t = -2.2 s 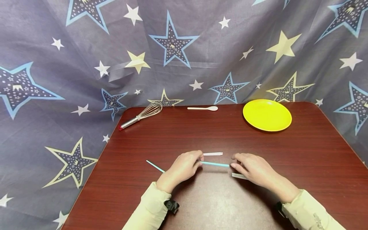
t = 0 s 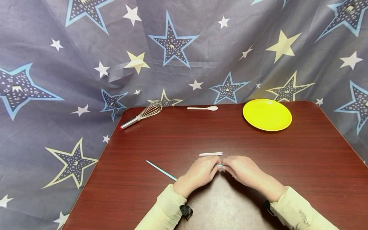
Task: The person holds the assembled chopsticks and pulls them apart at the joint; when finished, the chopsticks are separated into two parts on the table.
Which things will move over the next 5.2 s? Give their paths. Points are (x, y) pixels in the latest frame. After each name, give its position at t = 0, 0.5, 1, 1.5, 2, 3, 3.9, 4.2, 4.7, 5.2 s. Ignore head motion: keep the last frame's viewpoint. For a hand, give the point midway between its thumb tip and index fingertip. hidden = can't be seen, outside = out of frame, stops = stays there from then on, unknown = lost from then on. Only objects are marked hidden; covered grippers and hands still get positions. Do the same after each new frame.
blue chopstick handle half: (223, 166) hidden hidden hidden (232, 163) (235, 164) (240, 165) (239, 167) (238, 169) (238, 171)
blue chopstick tip half: (219, 165) (221, 167) (221, 167) (221, 166) (217, 162) (209, 157) (209, 155) (210, 155) (213, 156) (214, 156)
left hand: (216, 167) (216, 169) (216, 168) (214, 168) (211, 165) (204, 158) stops
right hand: (220, 168) (221, 169) (222, 169) (224, 170) (228, 165) (233, 166) (242, 166) (239, 167) (239, 169) (240, 172)

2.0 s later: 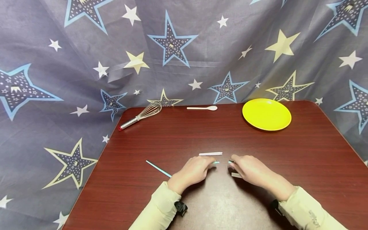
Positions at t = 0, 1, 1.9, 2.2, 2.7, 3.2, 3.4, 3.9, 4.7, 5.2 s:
blue chopstick handle half: (231, 162) (235, 164) (239, 165) (239, 167) (238, 169) (238, 171) stops
blue chopstick tip half: (216, 162) (209, 157) (209, 155) (210, 155) (213, 156) (213, 156) (214, 156) (214, 155) (213, 155) (211, 155)
left hand: (210, 165) (204, 157) (202, 155) (202, 154) (203, 156) (203, 156) (203, 156) (202, 155) (203, 154) (200, 154)
right hand: (228, 165) (233, 165) (241, 165) (239, 166) (238, 169) (240, 172) stops

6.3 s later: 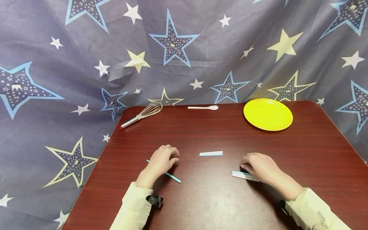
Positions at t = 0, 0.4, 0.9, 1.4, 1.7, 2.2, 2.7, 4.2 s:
blue chopstick handle half: (173, 177) (173, 177) (173, 177) (172, 176) (173, 176) (175, 172) (181, 172) (206, 167)
blue chopstick tip half: (148, 161) (148, 161) (148, 161) (160, 168) (161, 168) (163, 166) (168, 168) (192, 166)
left hand: (175, 158) (162, 160) (156, 168) (156, 168) (156, 167) (157, 166) (162, 167) (189, 165)

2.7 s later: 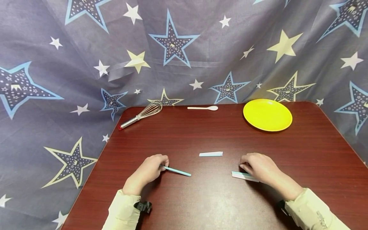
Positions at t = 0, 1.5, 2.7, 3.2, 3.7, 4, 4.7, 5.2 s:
blue chopstick handle half: (182, 172) (207, 167) (227, 167) stops
blue chopstick tip half: (168, 169) (193, 166) (212, 167) (217, 167) (221, 168) stops
left hand: (161, 167) (189, 165) (205, 166) (211, 167) (217, 167) (219, 168) (218, 170) (217, 170)
right hand: (236, 166) (234, 166) (227, 161) (224, 163) (222, 167) (223, 170) stops

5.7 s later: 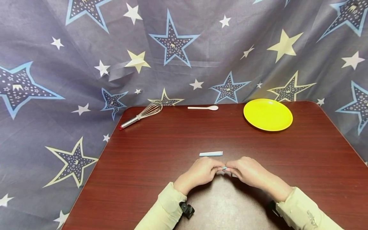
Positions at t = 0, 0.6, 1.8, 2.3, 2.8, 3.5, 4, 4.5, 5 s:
blue chopstick handle half: (226, 168) (226, 168) (229, 168) (236, 158) (239, 159) (238, 160) (238, 164) (237, 166) (238, 168)
blue chopstick tip half: (223, 168) (223, 168) (221, 164) (216, 158) (210, 154) (211, 154) (213, 156) stops
left hand: (219, 169) (220, 168) (217, 165) (208, 159) (207, 155) stops
right hand: (223, 171) (223, 171) (227, 170) (234, 161) (237, 160) (241, 163) (240, 165) (238, 167) (239, 168)

